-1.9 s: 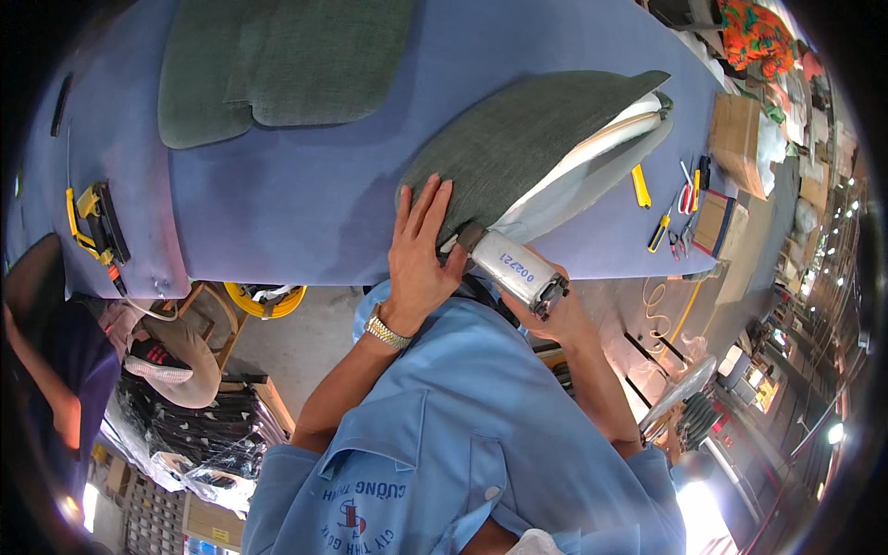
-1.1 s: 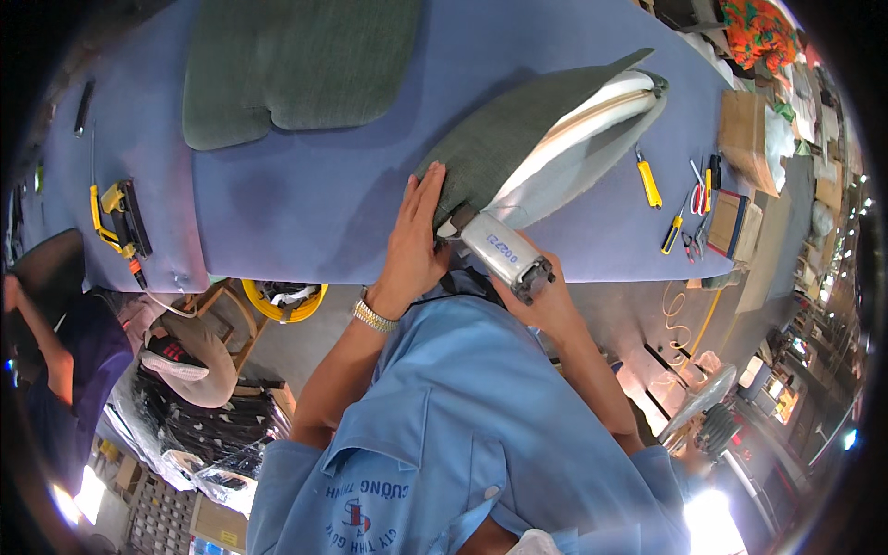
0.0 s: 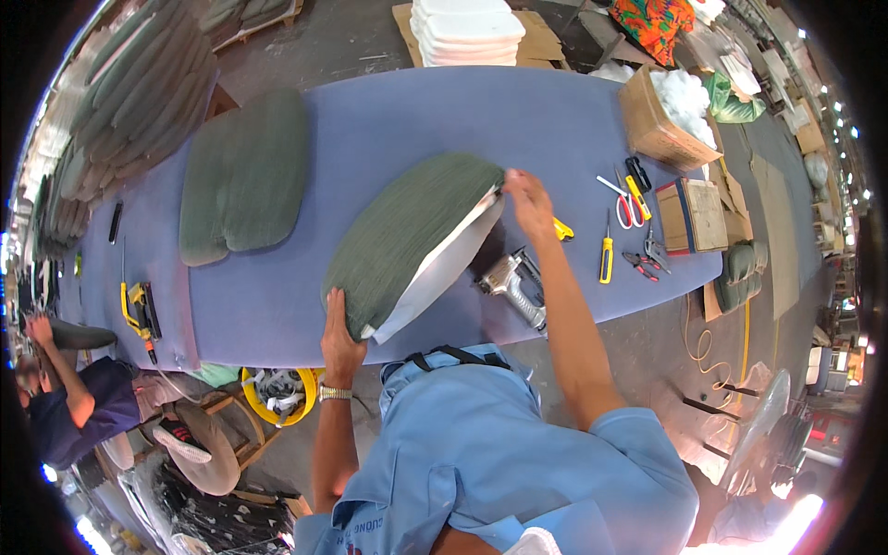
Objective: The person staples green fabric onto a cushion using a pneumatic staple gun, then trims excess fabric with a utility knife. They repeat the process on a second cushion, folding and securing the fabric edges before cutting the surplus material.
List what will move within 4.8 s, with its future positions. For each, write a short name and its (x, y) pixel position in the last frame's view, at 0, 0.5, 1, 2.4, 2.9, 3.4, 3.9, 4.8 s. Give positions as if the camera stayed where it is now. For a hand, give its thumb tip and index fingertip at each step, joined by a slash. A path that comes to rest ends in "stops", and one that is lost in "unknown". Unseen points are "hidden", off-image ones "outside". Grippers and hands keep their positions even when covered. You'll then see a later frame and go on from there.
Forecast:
green fabric-covered cushion: (413, 244) (419, 249) (432, 298) (438, 278) (437, 280) (435, 289) (436, 290) (429, 283)
silver pneumatic staple gun: (513, 284) (513, 284) (513, 284) (513, 284) (512, 286) (514, 277) (522, 266) (519, 271)
left hand: (359, 331)/(339, 290) (360, 352)/(343, 305) (359, 435)/(344, 367) (427, 275)/(453, 224) (431, 285)/(466, 235) (433, 267)/(466, 240) (448, 273)/(470, 248) (462, 285)/(463, 277)
right hand: (507, 175)/(506, 188) (497, 203)/(504, 214) (486, 278)/(505, 288) (463, 250)/(463, 233) (502, 293)/(513, 269) (517, 293)/(525, 255) (511, 282)/(510, 239) (509, 284)/(503, 241)

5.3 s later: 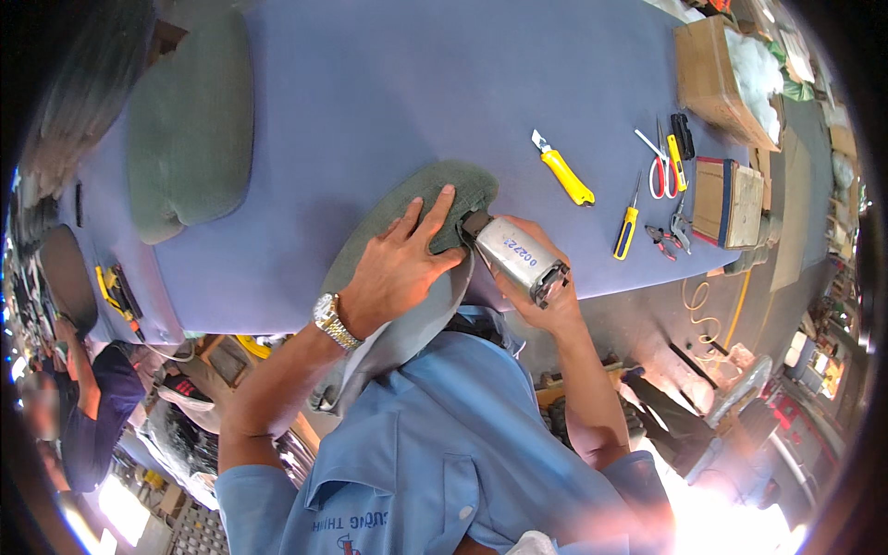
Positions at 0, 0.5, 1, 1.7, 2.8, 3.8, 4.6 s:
green fabric-covered cushion: (405, 271) (409, 284) (402, 285) (402, 301) (440, 282) (434, 282) (429, 281)
silver pneumatic staple gun: (518, 257) (555, 242) (531, 256) (531, 256) (529, 236) (535, 294) (532, 303)
left hand: (432, 263)/(452, 253) (434, 267)/(475, 251) (425, 298)/(420, 237) (433, 199)/(439, 178) (476, 268)/(454, 210) (472, 274)/(456, 213) (467, 279)/(458, 212)
right hand: (496, 277)/(501, 222) (549, 257)/(572, 222) (455, 246)/(456, 280) (471, 238)/(459, 265) (510, 253)/(530, 234) (516, 318)/(525, 268) (513, 319)/(516, 273)

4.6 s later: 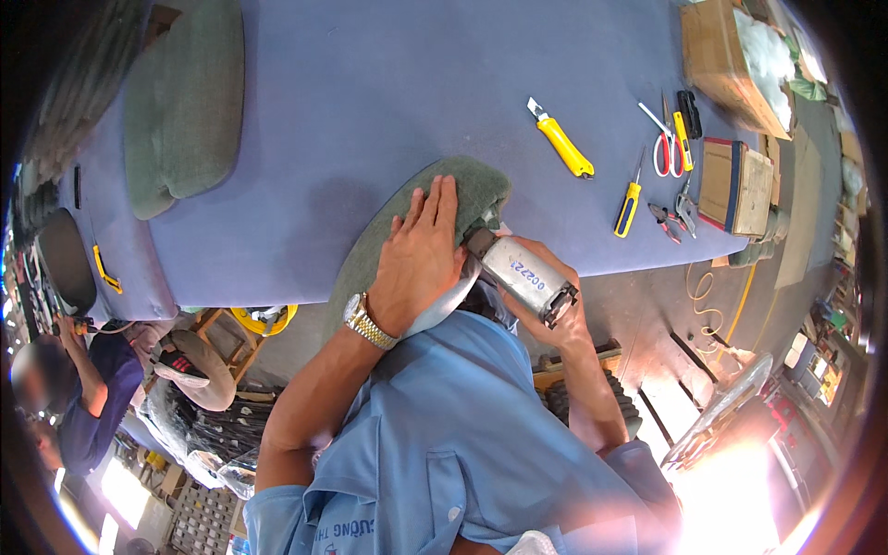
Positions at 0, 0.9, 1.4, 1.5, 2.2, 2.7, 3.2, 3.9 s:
green fabric-covered cushion: (413, 250) (412, 250) (409, 270) (416, 268) (423, 248) (417, 247) stops
silver pneumatic staple gun: (523, 276) (519, 291) (512, 278) (513, 281) (507, 295) (503, 293) (504, 307) (493, 311)
left hand: (455, 249)/(445, 178) (464, 253)/(446, 184) (428, 210)/(435, 171) (426, 212)/(426, 177) (452, 264)/(427, 200) (448, 266)/(430, 200) stops
right hand: (501, 292)/(505, 242) (499, 302)/(501, 251) (491, 296)/(498, 248) (490, 294)/(497, 248) (490, 303)/(498, 255) (484, 302)/(489, 253) (485, 315)/(486, 263) (473, 321)/(477, 271)

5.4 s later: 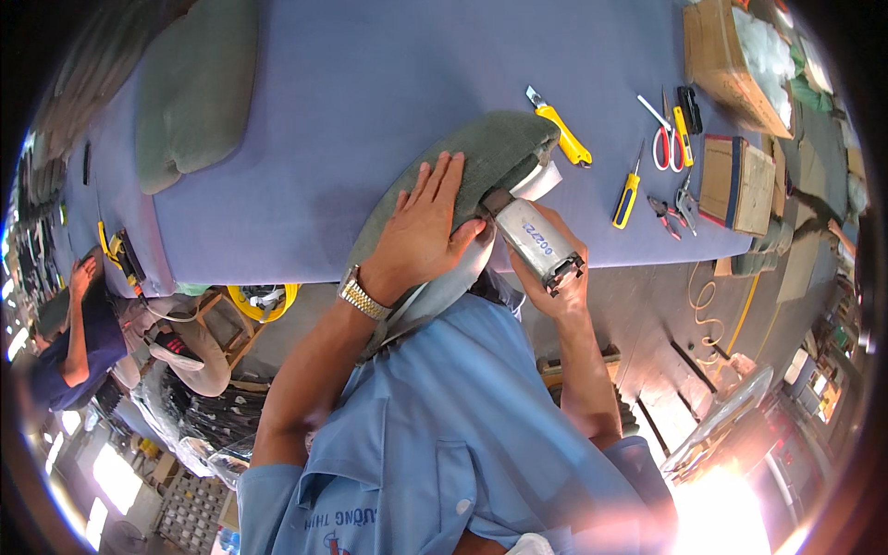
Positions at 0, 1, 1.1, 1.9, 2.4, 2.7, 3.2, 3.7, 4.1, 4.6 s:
green fabric-covered cushion: (455, 215) (450, 209) (450, 210) (438, 231) stops
silver pneumatic staple gun: (534, 240) (520, 247) (517, 245) (511, 254) (513, 255) (520, 259) (587, 257) (580, 249) (573, 243) (566, 235)
left hand: (478, 223)/(454, 157) (459, 228)/(446, 157) (459, 230)/(449, 157) (278, 334)/(256, 308) (290, 330)/(272, 305) (227, 320)/(205, 293) (229, 337)/(222, 329) (444, 374)/(470, 357) (422, 374)/(418, 358) (331, 320)/(334, 307)
right hand: (510, 250)/(523, 206) (504, 269)/(512, 217) (502, 269)/(511, 218) (485, 261)/(495, 207) (488, 259)/(497, 210) (490, 260)/(502, 210) (604, 242)/(611, 218) (625, 213)/(631, 196) (598, 308)/(602, 297) (495, 366)/(494, 361)

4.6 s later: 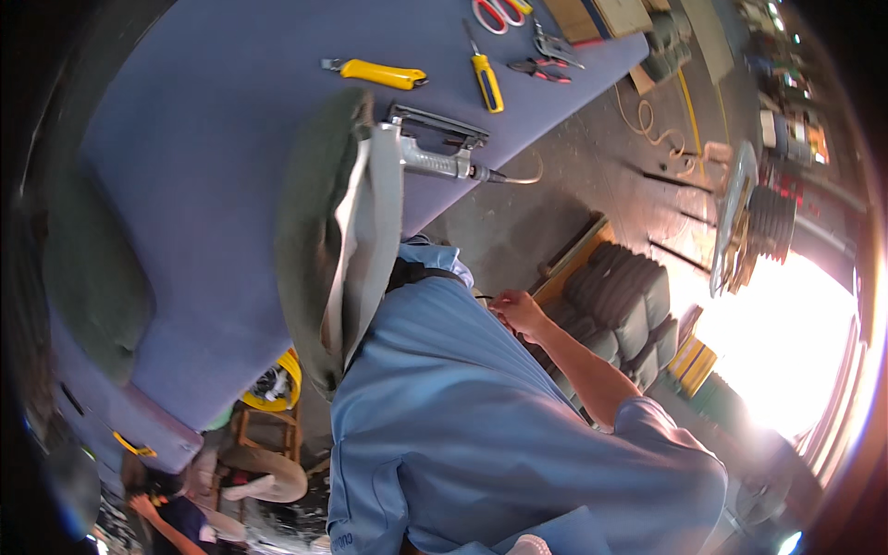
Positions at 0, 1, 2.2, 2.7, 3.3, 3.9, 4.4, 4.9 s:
green fabric-covered cushion: (337, 236) (337, 236) (337, 236) (337, 236) (339, 239) (329, 218) (329, 208) (334, 217)
silver pneumatic staple gun: (436, 147) (436, 147) (436, 147) (436, 147) (436, 147) (436, 147) (436, 147) (457, 136)
left hand: (327, 370)/(323, 356) (362, 399)/(359, 388) (411, 419)/(413, 410) (381, 439)/(384, 435) (238, 305)/(218, 280) (292, 204)/(291, 170) (336, 242)/(277, 204) (337, 229)/(277, 200)
right hand: (488, 309)/(485, 304) (526, 355)/(515, 354) (557, 334)/(549, 333) (495, 226)/(478, 216) (382, 184)/(388, 194) (319, 213)/(346, 230) (329, 213)/(347, 228) (421, 164)/(419, 114)

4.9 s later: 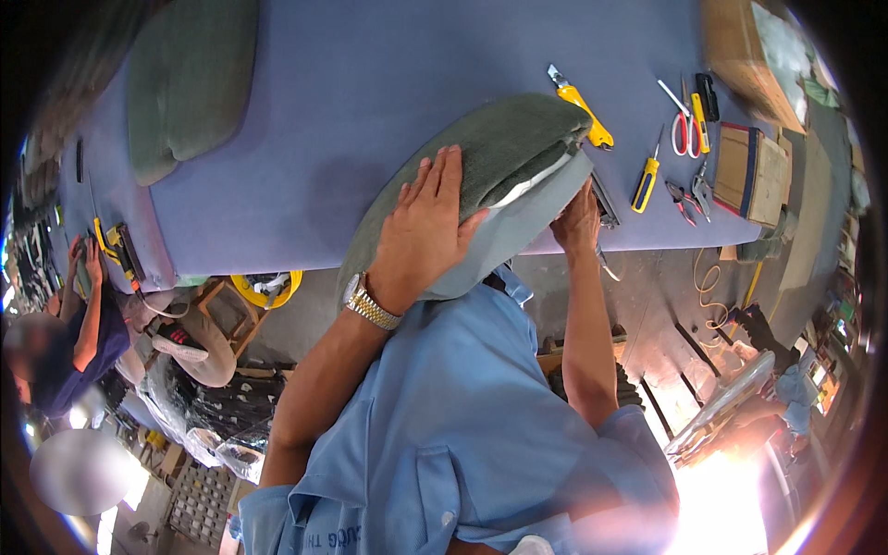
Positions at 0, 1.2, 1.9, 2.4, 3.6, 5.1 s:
silver pneumatic staple gun: (597, 205) (544, 258) (537, 266) (530, 278) (523, 270) (500, 288)
left hand: (483, 214)/(450, 150) (476, 230)/(459, 159) (475, 232)/(459, 161) (473, 236)/(460, 163) (457, 239)/(425, 172) (452, 241)/(433, 171)
right hand: (552, 204)/(580, 166) (520, 266)/(528, 215) (514, 274)/(522, 228) (507, 286)/(516, 232) (503, 272)/(508, 223) (486, 296)/(489, 240)

